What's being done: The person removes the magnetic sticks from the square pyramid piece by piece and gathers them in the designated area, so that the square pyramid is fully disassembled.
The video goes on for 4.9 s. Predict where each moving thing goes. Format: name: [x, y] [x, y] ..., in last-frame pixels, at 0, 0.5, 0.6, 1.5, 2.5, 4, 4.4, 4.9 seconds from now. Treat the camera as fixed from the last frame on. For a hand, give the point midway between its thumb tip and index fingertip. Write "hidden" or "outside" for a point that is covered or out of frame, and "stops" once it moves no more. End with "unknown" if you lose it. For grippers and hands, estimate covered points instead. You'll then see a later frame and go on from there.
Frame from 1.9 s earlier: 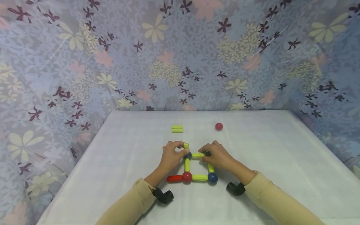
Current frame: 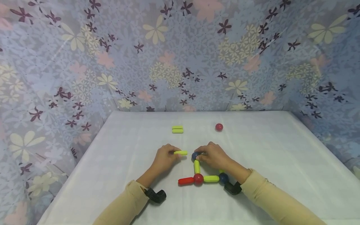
yellow magnetic stick: [181, 153] [175, 143] [177, 141] [178, 133] stops
red magnetic stick: [186, 181] [186, 181] [186, 181] [186, 181] [186, 181] [177, 163] [178, 141] [178, 134]
left hand: [186, 154] [180, 143] [181, 140] [182, 132] [184, 149] [183, 163] [182, 141] [182, 134]
right hand: [200, 156] [200, 156] [200, 156] [204, 159] [201, 176] stops

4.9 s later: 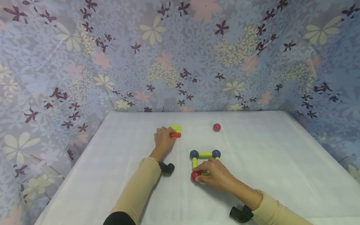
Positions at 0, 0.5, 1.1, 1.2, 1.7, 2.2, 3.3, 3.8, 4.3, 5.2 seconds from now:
red ball: [196, 176] [196, 176] [196, 176] [196, 176] [194, 176] [193, 176] [174, 164] [172, 160] [182, 169] [180, 164]
yellow magnetic stick: [195, 164] [195, 164] [195, 164] [195, 164] [195, 164] [195, 164] [183, 159] [183, 157] [191, 164] [191, 165]
blue ball: [194, 155] [194, 155] [194, 155] [194, 155] [194, 155] [194, 155] [192, 153] [192, 154] [199, 158] [203, 164]
blue ball: [217, 154] [217, 154] [217, 154] [217, 154] [217, 154] [217, 154] [217, 154] [217, 154] [220, 156] [227, 161]
yellow magnetic stick: [218, 159] [218, 159] [218, 159] [218, 159] [218, 159] [218, 159] [216, 163] [218, 164] [223, 165] [233, 166]
yellow magnetic stick: [205, 174] [207, 175] [208, 176] [208, 176] [206, 176] [205, 176] [209, 181] [213, 183] [226, 185] [233, 190]
left hand: [179, 135] [179, 135] [179, 137] [181, 140] [201, 174] [201, 175] [180, 163] [180, 159] [191, 169] [188, 163]
right hand: [198, 175] [204, 170] [214, 176] [214, 176] [212, 176] [210, 176] [215, 179] [218, 181] [200, 161] [201, 165]

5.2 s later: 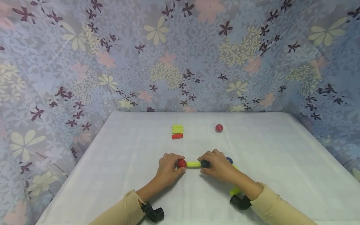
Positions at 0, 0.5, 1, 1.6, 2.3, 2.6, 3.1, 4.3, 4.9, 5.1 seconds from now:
red ball: [182, 164] [187, 167] [187, 167] [179, 164] [199, 141] [200, 133] stops
yellow magnetic stick: [193, 165] [198, 167] stops
blue ball: [205, 164] [208, 165] [208, 164] [209, 165] [209, 166] [209, 166] [212, 166] stops
yellow magnetic stick: [235, 167] [240, 170] [242, 171] [242, 171] [242, 171] [242, 171] [243, 169] hidden hidden hidden
yellow magnetic stick: [235, 191] [238, 192] [239, 194] [239, 194] [239, 194] [239, 194] [243, 193] stops
left hand: [190, 163] [195, 167] [195, 167] [187, 165] [206, 140] [206, 133] [205, 132] [200, 155] [205, 168] [204, 167]
right hand: [203, 165] [204, 168] [204, 168] [205, 167] [206, 168] [206, 168] [209, 166] [215, 166] stops

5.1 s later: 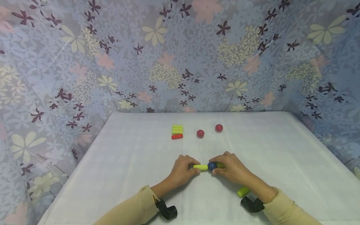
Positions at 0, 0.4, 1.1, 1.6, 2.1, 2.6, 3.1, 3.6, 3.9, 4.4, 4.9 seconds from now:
yellow magnetic stick: [200, 167] [199, 167] [161, 145] [161, 129] stops
blue ball: [212, 166] [211, 167] [204, 167] [198, 168] [198, 169] [198, 169] [198, 169] [197, 170] [197, 169] [195, 168] [187, 165]
yellow magnetic stick: [220, 166] [219, 166] [213, 166] [207, 168] stops
blue ball: hidden hidden hidden hidden hidden [240, 185] [240, 185] [238, 187] [238, 187] [234, 192] [237, 192]
yellow magnetic stick: [244, 192] [243, 193] [236, 192] [230, 193] [230, 192] [230, 192] [230, 192] [227, 195] [227, 195] [221, 198] [225, 199]
left hand: [204, 167] [202, 167] [165, 145] [165, 129] [165, 128] [165, 127] [176, 136] [204, 168] [204, 169] [203, 168] [195, 164]
right hand: [215, 166] [213, 167] [207, 167] [202, 169] [206, 166] [215, 166] stops

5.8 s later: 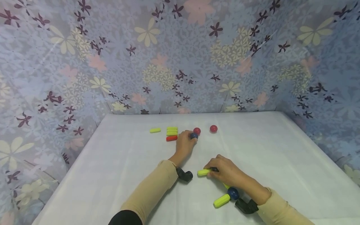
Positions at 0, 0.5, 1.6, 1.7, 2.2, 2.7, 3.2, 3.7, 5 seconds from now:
red ball: [197, 131] [259, 120] stops
yellow magnetic stick: [204, 173] [204, 172] [203, 170] [202, 169] [202, 168] [199, 169] [185, 165] [154, 140] [154, 132]
yellow magnetic stick: [227, 186] [227, 186] [224, 180] [223, 180] [223, 179] hidden hidden hidden [222, 174]
blue ball: [233, 194] [233, 194] [234, 188] [234, 188] [234, 187] hidden hidden hidden [234, 176]
yellow magnetic stick: [222, 201] [222, 201] [225, 197] [225, 197] [225, 197] [233, 196] stops
left hand: [200, 136] [201, 131] [205, 160] [205, 164] [206, 168] [203, 169] [190, 164] [159, 139] [158, 131]
right hand: [210, 172] [210, 171] [215, 166] [215, 166] [214, 166] [213, 169] [213, 170] [213, 170] [229, 176]

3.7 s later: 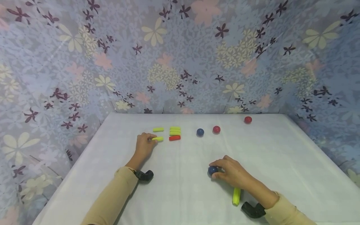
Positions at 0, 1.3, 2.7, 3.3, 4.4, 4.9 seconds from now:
yellow magnetic stick: [157, 139] [157, 131] stops
blue ball: [213, 171] [212, 171] [198, 172] [197, 172] [196, 139] [198, 132]
yellow magnetic stick: hidden [225, 175] [210, 172] stops
blue ball: hidden [237, 176] [221, 170] stops
yellow magnetic stick: [236, 196] [236, 196] [225, 186] [226, 187] [228, 187] [229, 188]
left hand: [162, 139] [161, 130] [204, 170] [206, 172] [202, 138] [203, 132]
right hand: [215, 170] [231, 176] [217, 171] stops

